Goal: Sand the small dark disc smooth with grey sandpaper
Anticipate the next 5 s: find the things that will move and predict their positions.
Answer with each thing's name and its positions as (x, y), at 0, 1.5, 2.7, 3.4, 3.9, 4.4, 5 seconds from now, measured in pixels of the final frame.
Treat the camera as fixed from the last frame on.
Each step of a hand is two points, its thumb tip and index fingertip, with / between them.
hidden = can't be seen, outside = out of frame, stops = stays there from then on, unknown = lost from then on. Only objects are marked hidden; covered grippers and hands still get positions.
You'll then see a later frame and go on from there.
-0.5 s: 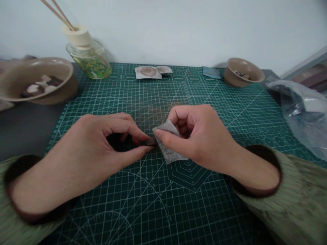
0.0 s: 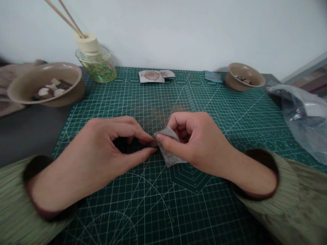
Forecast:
grey sandpaper piece: (170, 146) (183, 138) (175, 142) (169, 150) stops
left hand: (152, 147)/(156, 149) (155, 145)/(152, 144) (153, 146)/(156, 147) (151, 146)/(156, 150) (151, 146)/(154, 151) stops
right hand: (146, 147)/(174, 145) (142, 140)/(187, 135) (137, 138)/(179, 139) (153, 144)/(174, 149) (151, 146)/(172, 149) (145, 149)/(171, 151) (146, 145)/(170, 148)

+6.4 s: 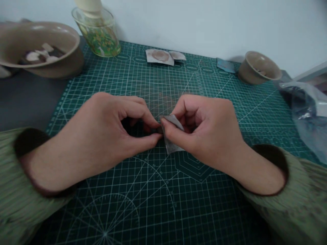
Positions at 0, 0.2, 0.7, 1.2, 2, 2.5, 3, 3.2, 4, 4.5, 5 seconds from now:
grey sandpaper piece: (173, 134) (175, 136) (173, 136) (174, 137) (173, 141) (175, 141) (176, 139) (175, 141) (172, 134) (187, 117) (190, 117)
left hand: (158, 131)/(155, 139) (158, 132)/(155, 139) (158, 128)/(153, 138) (161, 124)/(149, 136) (158, 130)/(149, 138) (158, 130)/(147, 136) (159, 130)/(148, 138) (158, 129)/(148, 137) (160, 129)/(148, 141) (164, 131)/(164, 134) (163, 129)/(158, 135)
right hand: (164, 128)/(178, 136) (163, 127)/(178, 136) (165, 129)/(180, 138) (164, 128)/(181, 139) (165, 130)/(180, 140) (165, 128)/(181, 139) (165, 128)/(179, 137) (166, 128)/(180, 138) (164, 127)/(180, 138) (169, 104)/(193, 118) (156, 100)/(188, 115)

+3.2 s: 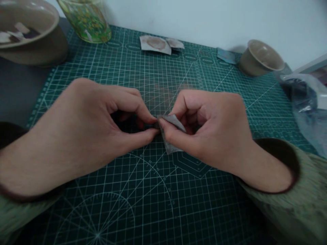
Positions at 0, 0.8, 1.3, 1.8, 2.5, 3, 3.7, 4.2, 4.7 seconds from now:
small dark disc: (156, 126) (153, 123) (161, 120) (160, 119) (158, 117) (156, 121) (155, 122) (156, 124) (159, 122)
grey sandpaper piece: (172, 134) (168, 127) (186, 107) (188, 106) (186, 114) (175, 127) (171, 132) (172, 131) (176, 128)
left hand: (154, 121)/(143, 130) (156, 121)/(143, 134) (160, 122)/(160, 126) (158, 121)/(154, 127) (152, 121)/(155, 122) (151, 122)/(154, 126) (149, 122)/(152, 129) (152, 124)/(152, 132) (152, 123)/(155, 130)
right hand: (162, 120)/(177, 130) (160, 119)/(178, 130) (165, 93)/(192, 107) (149, 85)/(187, 105) (142, 103)/(191, 113) (136, 122)/(178, 125) (158, 121)/(177, 128) (156, 119)/(176, 125) (161, 119)/(178, 125)

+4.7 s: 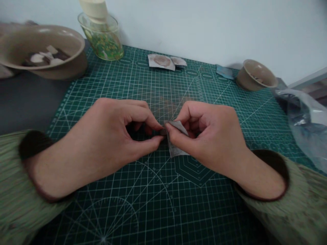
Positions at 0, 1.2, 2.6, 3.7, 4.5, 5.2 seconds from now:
small dark disc: (162, 133) (164, 133) (158, 135) (153, 135) (158, 142) (151, 137)
grey sandpaper piece: (178, 139) (181, 138) (184, 130) (173, 141) (193, 118) (189, 128)
left hand: (157, 133)/(159, 139) (158, 135)/(159, 140) (152, 136)/(162, 137) (148, 137)/(152, 140) (153, 141)/(165, 140) (147, 137)/(156, 137)
right hand: (164, 130)/(180, 137) (167, 127)/(184, 135) (145, 120)/(184, 126) (146, 132)/(181, 139) (159, 95)/(193, 119) (159, 113)/(194, 128)

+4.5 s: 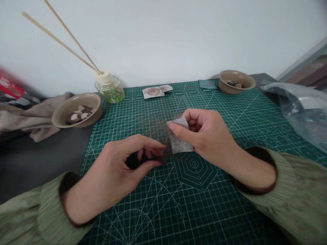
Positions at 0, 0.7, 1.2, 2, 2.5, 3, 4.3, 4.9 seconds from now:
small dark disc: (161, 158) (155, 154) (156, 155) (158, 155) (158, 155) (156, 158) (157, 156) (157, 161)
grey sandpaper piece: (180, 135) (178, 143) (175, 150) (169, 158) (169, 160) (173, 149) (177, 144) (178, 145)
left hand: (158, 157)/(166, 155) (153, 155)/(159, 154) (152, 155)/(156, 157) (153, 155)/(158, 160) (153, 155)/(157, 160) (152, 156)/(158, 158) (152, 154)/(161, 155) (155, 156)/(161, 159)
right hand: (151, 126)/(183, 135) (155, 137)/(183, 142) (145, 147)/(181, 149) (154, 155)/(172, 157) (155, 153)/(173, 158) (146, 145)/(180, 147) (147, 140)/(183, 143) (151, 140)/(182, 144)

